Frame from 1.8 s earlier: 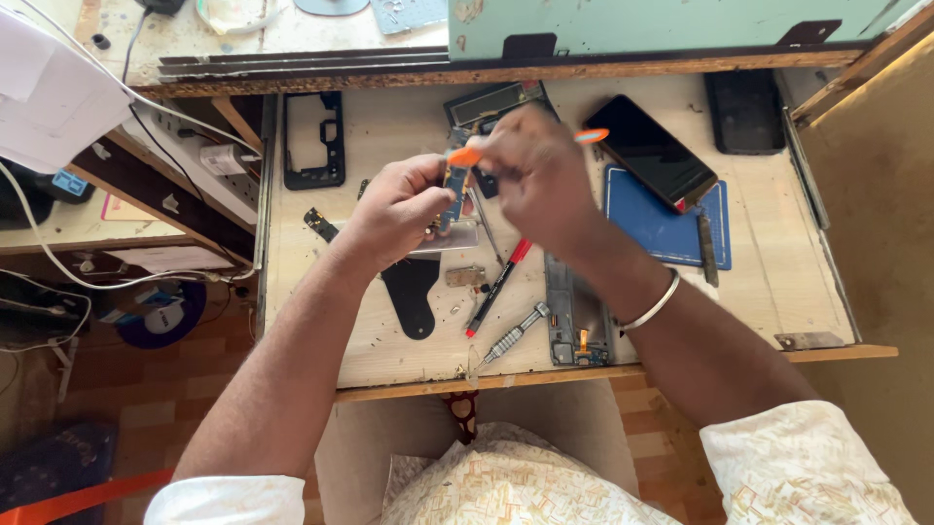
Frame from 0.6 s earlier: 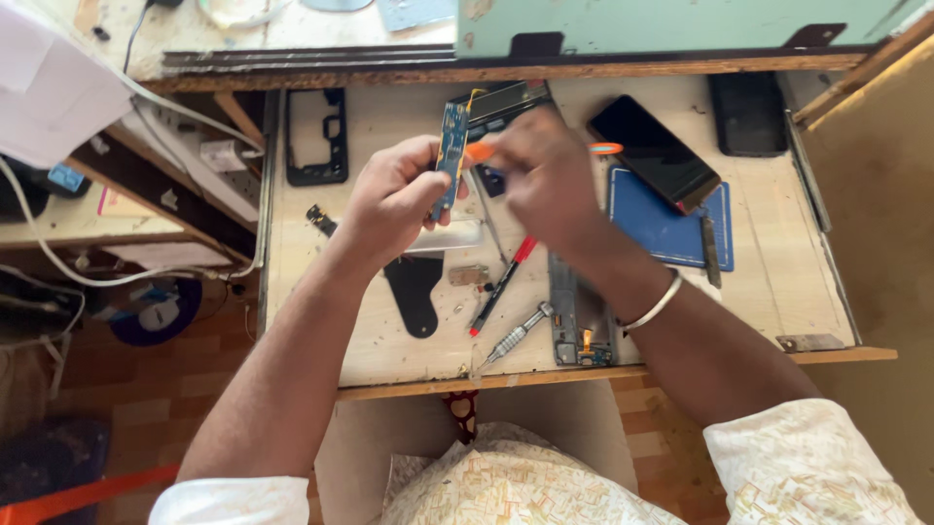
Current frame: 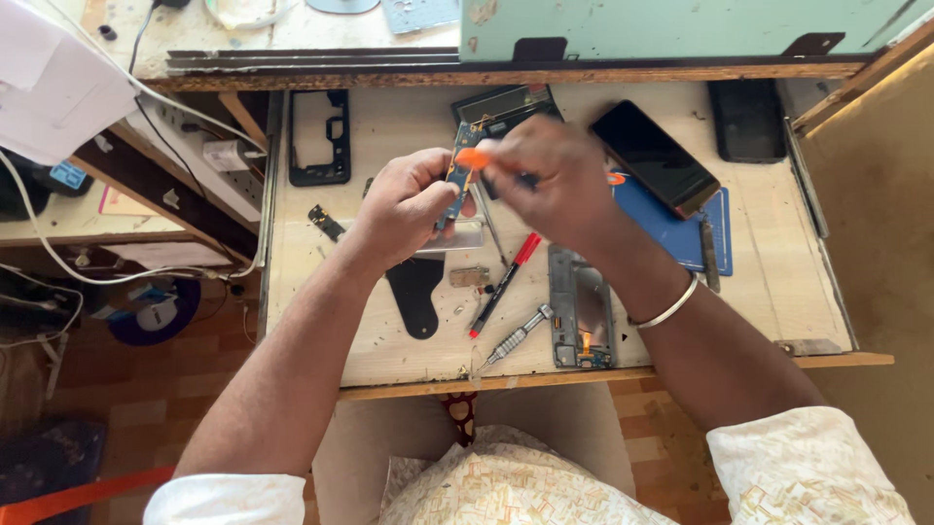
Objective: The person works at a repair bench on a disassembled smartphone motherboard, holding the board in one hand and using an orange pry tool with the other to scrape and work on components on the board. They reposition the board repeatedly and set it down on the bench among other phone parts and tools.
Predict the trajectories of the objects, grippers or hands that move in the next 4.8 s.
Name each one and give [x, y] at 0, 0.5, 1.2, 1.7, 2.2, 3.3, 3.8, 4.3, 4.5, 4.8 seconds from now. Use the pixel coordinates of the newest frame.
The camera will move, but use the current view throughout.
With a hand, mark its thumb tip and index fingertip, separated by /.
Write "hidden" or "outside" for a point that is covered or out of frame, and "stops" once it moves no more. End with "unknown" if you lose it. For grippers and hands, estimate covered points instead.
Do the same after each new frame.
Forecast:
blue phone motherboard: [458, 175] [451, 184] [449, 185] [450, 194] [449, 171] [439, 152] [439, 149] [428, 152] stops
orange toothbrush-like tool: [540, 168] [539, 166] [539, 172] [532, 179] [513, 198] [524, 189] [529, 187] [520, 193] [520, 194] [528, 180]
left hand: [459, 182]/[484, 177] [466, 162]/[485, 179] [423, 112]/[488, 173] [417, 110]/[484, 177] [406, 102]/[486, 173] [381, 82]/[467, 121] [390, 83]/[462, 106] [448, 143]/[457, 118] [444, 133]/[455, 118] [440, 130]/[452, 119]
right hand: [476, 163]/[467, 137] [479, 158]/[468, 130] [472, 160]/[463, 139] [459, 169]/[450, 152] [443, 197]/[432, 176] [447, 188]/[443, 162] [449, 184]/[446, 162] [447, 187]/[440, 164] [443, 190]/[435, 163] [456, 169]/[441, 148]

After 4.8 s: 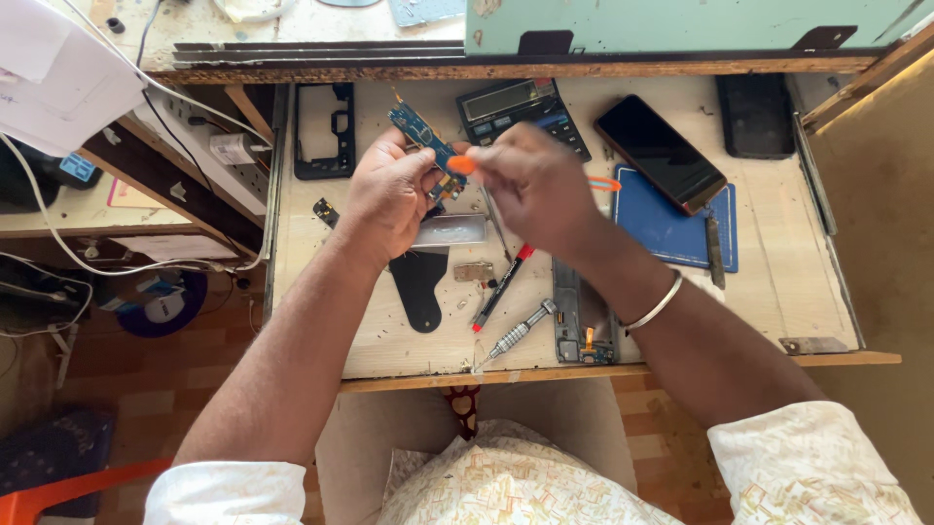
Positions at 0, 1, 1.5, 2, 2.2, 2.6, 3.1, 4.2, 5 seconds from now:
orange toothbrush-like tool: [533, 175] [524, 139] [535, 136] [529, 142] [529, 144] [518, 151] [525, 141] [508, 152] [510, 154]
left hand: [445, 124]/[457, 113] [451, 129]/[458, 116] [450, 131]/[458, 116] [457, 127]/[463, 117] [461, 126]/[461, 120] [474, 130]/[466, 139] [448, 118]/[453, 134] [454, 125]/[457, 144] [460, 125]/[458, 150]
right hand: [461, 163]/[446, 142] [469, 160]/[435, 157] [470, 156]/[439, 152] [482, 164]/[445, 157] [471, 169]/[441, 164] [473, 177]/[443, 172] [471, 168]/[439, 166] [468, 176]/[436, 179] [472, 182]/[438, 178]

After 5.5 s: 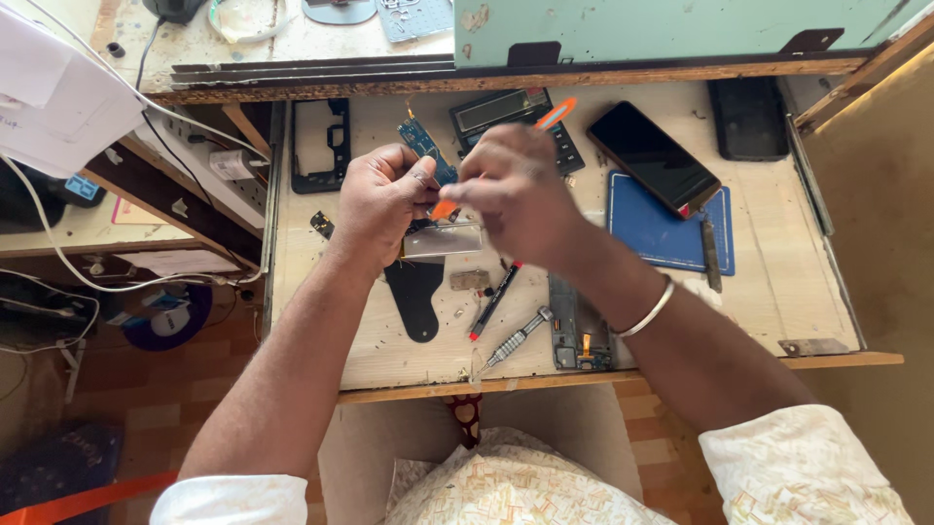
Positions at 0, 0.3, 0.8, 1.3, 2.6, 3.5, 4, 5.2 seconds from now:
blue phone motherboard: [435, 160] [436, 161] [436, 162] [440, 164] [439, 165] [460, 181] [477, 199] [415, 191]
orange toothbrush-like tool: [504, 159] [503, 165] [506, 164] [530, 150] [520, 154] [525, 156] [536, 153] [521, 186]
left hand: [450, 137]/[448, 159] [449, 135]/[451, 156] [445, 132]/[450, 152] [447, 135]/[455, 151] [450, 140]/[456, 154] [482, 175]/[485, 162] [491, 228]/[500, 204] [426, 117]/[452, 152]
right hand: [468, 185]/[433, 187] [467, 187]/[431, 187] [469, 187]/[432, 192] [471, 173]/[443, 171] [471, 176]/[438, 183] [480, 161]/[448, 145] [490, 137]/[467, 118] [465, 171]/[459, 149]

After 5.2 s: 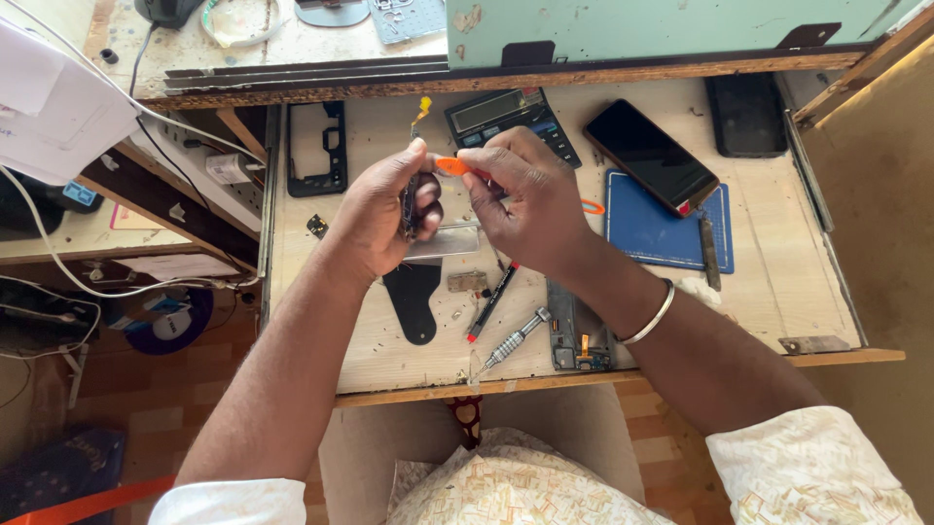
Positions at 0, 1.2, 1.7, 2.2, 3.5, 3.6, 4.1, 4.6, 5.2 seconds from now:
blue phone motherboard: [412, 193] [431, 217] [425, 234] [430, 216] stops
orange toothbrush-like tool: [518, 187] [503, 163] [485, 175] [502, 161] [515, 153] [522, 147] [515, 153] [510, 157] [520, 153]
left hand: [421, 118]/[449, 153] [381, 102]/[489, 165] [383, 104]/[485, 175] [385, 106]/[489, 174] [384, 104]/[488, 169] [385, 106]/[490, 171] [378, 100]/[485, 168] [380, 98]/[491, 167] [382, 101]/[492, 167]
right hand: [461, 172]/[455, 150] [452, 217]/[440, 197] [450, 215]/[430, 207] [463, 184]/[441, 183] [478, 167]/[447, 172] [476, 162]/[446, 167] [460, 166]/[440, 169] [469, 163]/[443, 162] [472, 161]/[452, 156]

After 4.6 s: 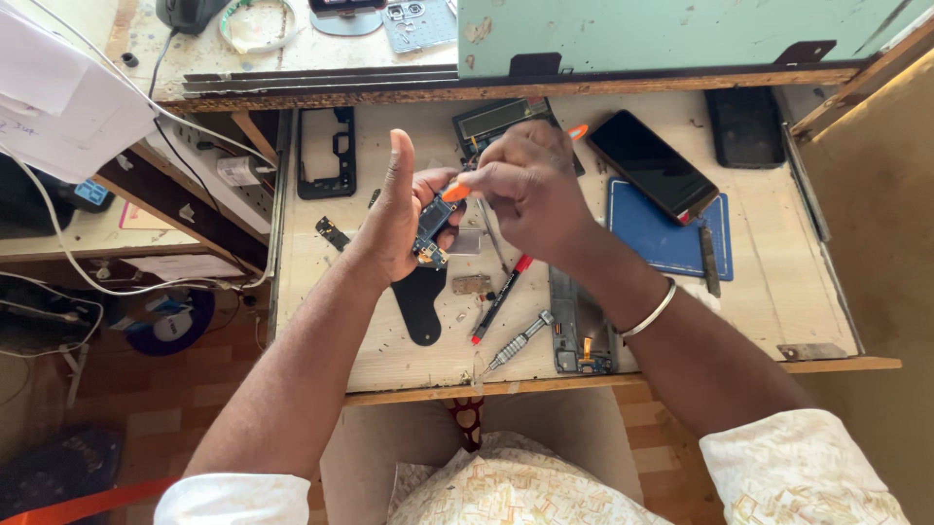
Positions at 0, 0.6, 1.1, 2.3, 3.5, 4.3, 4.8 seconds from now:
blue phone motherboard: [436, 217] [438, 215] [433, 224] [442, 220] [441, 219] [396, 161] [423, 180]
orange toothbrush-like tool: [515, 163] [525, 160] [501, 178] [529, 162] [536, 159] [553, 159] [498, 196]
left hand: [390, 105]/[496, 174] [392, 107]/[497, 174] [401, 108]/[492, 182] [400, 112]/[501, 184] [404, 116]/[498, 184] [423, 121]/[435, 136] [437, 137]/[437, 132]
right hand: [475, 169]/[450, 167] [478, 167]/[459, 162] [466, 188]/[441, 188] [487, 174]/[457, 171] [482, 168]/[468, 166] [501, 153]/[487, 147] [436, 214]/[455, 144]

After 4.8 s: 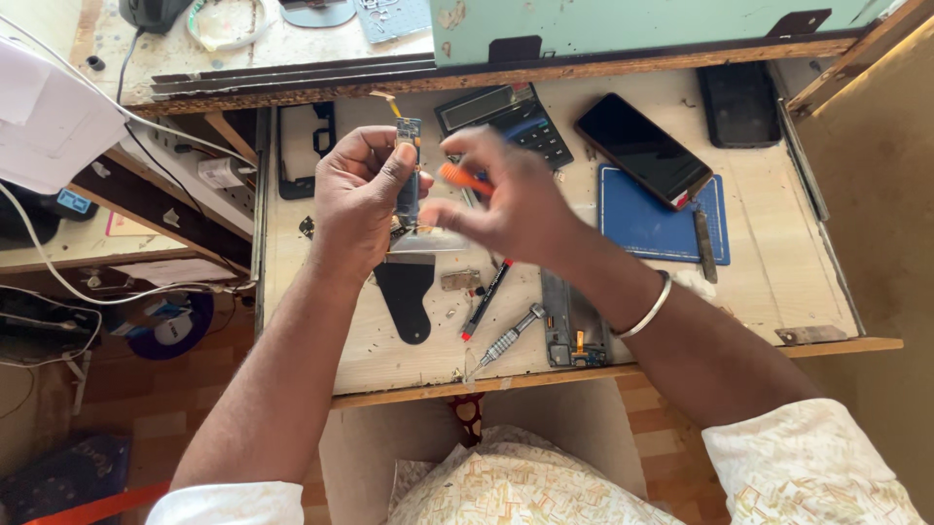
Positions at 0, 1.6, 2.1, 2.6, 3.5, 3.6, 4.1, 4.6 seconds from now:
blue phone motherboard: [407, 175] [423, 143] [414, 164] [426, 135] [444, 175] [439, 182] [433, 199] [435, 178]
orange toothbrush-like tool: [485, 188] [480, 181] [480, 191] [490, 171] [532, 162] [517, 179] [505, 182] [535, 161]
left hand: [419, 130]/[419, 124] [374, 7]/outside unknown
right hand: [422, 209]/[438, 136] [434, 179]/[432, 132] [437, 192]/[434, 147] [450, 171]/[453, 127] [465, 138]/[456, 121] [453, 160]/[443, 137] [446, 182]/[427, 149] [464, 145]/[453, 119]

